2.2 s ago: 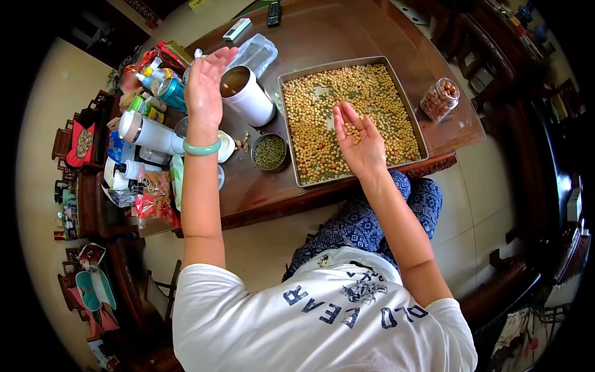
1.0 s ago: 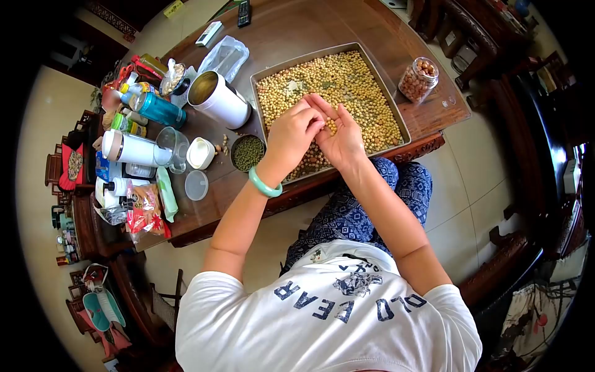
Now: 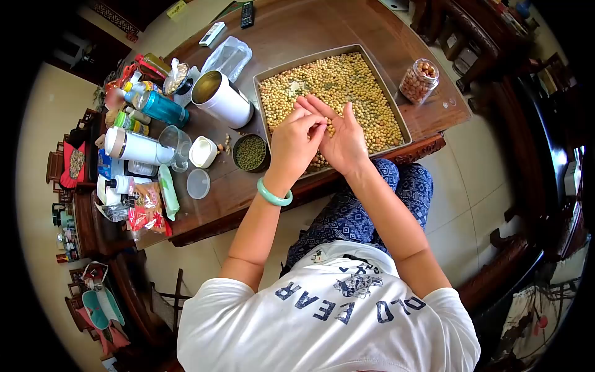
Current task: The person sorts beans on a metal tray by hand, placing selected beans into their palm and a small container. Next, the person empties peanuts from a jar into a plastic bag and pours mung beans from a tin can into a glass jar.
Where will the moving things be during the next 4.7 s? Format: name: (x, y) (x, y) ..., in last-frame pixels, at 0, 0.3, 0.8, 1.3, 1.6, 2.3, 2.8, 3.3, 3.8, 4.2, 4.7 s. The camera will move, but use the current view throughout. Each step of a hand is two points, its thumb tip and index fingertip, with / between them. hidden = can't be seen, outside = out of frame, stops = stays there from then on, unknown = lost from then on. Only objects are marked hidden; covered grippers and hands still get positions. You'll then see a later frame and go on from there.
left hand: (321, 127)/(322, 121) (326, 130)/(327, 122) (319, 129)/(327, 110) (329, 137)/(333, 117) (334, 137)/(338, 122) (337, 125)/(339, 120) (288, 99)/(316, 92) (165, 80)/(197, 55) (179, 72)/(197, 52) (320, 128)/(327, 115) (325, 131)/(330, 121)

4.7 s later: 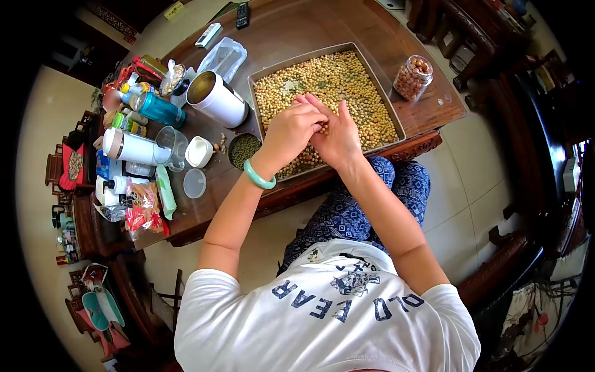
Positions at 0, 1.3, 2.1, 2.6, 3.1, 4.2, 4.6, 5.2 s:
left hand: (318, 129)/(323, 119) (273, 106)/(291, 94) (245, 80)/(247, 66) (326, 138)/(321, 121) (327, 133)/(320, 121) (319, 135)/(321, 128) (319, 134)/(319, 128) (319, 138)/(318, 132)

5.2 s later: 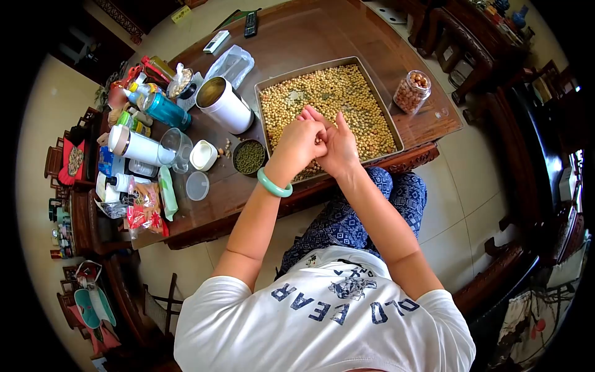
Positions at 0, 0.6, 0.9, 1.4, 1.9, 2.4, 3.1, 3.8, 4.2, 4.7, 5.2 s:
left hand: (322, 147)/(321, 141) (244, 115)/(272, 97) (233, 116)/(264, 95) (172, 79)/(187, 64) (317, 139)/(315, 125) (316, 141)/(311, 136) (244, 146)/(242, 138) (319, 136)/(312, 132) (260, 109)/(253, 108) (238, 113)/(232, 102) (291, 180)/(278, 175)

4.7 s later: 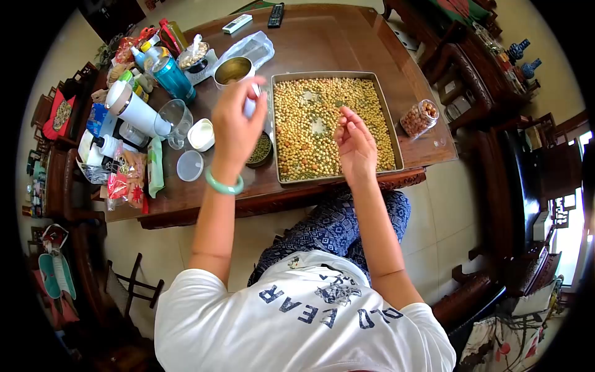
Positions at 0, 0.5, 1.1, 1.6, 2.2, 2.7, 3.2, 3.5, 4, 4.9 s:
left hand: (264, 98)/(263, 86) (297, 178)/(287, 170) (298, 177)/(285, 178) (297, 184)/(283, 184) (282, 160)/(279, 173) (287, 164)/(277, 180) (287, 166)/(277, 182) (288, 165)/(276, 182) (287, 164)/(278, 178) (286, 164)/(281, 178)
right hand: (351, 123)/(344, 108) (402, 142)/(410, 133) (403, 143)/(404, 140) (400, 150)/(401, 145) (370, 121)/(374, 117) (340, 108)/(343, 104) (343, 107)/(345, 106) (335, 104)/(339, 103) (252, 124)/(254, 120) (290, 121)/(291, 116)

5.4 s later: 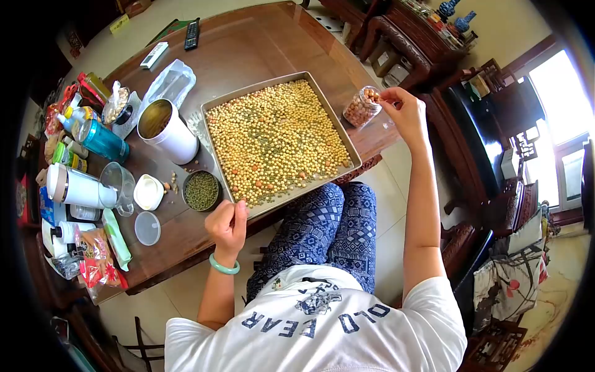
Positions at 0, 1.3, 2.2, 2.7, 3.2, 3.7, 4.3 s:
left hand: (240, 201)/(242, 215) (241, 198)/(238, 216) (238, 199)/(237, 212) (221, 149)/(219, 146) (206, 124)/(213, 120) (212, 128)/(216, 124) (215, 125)/(219, 124)
right hand: (384, 104)/(384, 95) (364, 131)/(363, 123) (347, 136)/(343, 128) (323, 144)/(319, 140) (314, 148)/(313, 144) stops

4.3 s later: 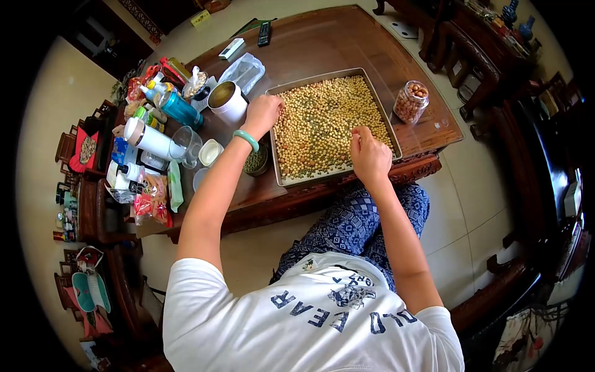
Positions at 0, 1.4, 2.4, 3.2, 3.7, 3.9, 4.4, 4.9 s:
handful of yellow soybeans: hidden hidden (299, 118) (303, 131) (299, 130) (276, 121) (201, 87) (213, 91)
left hand: (276, 108)/(280, 107) (305, 119)/(297, 108) (296, 106)/(299, 106) (291, 118)/(301, 102) (288, 111)/(307, 91) (264, 103)/(280, 82) (175, 76)/(204, 55) (176, 75)/(210, 59)

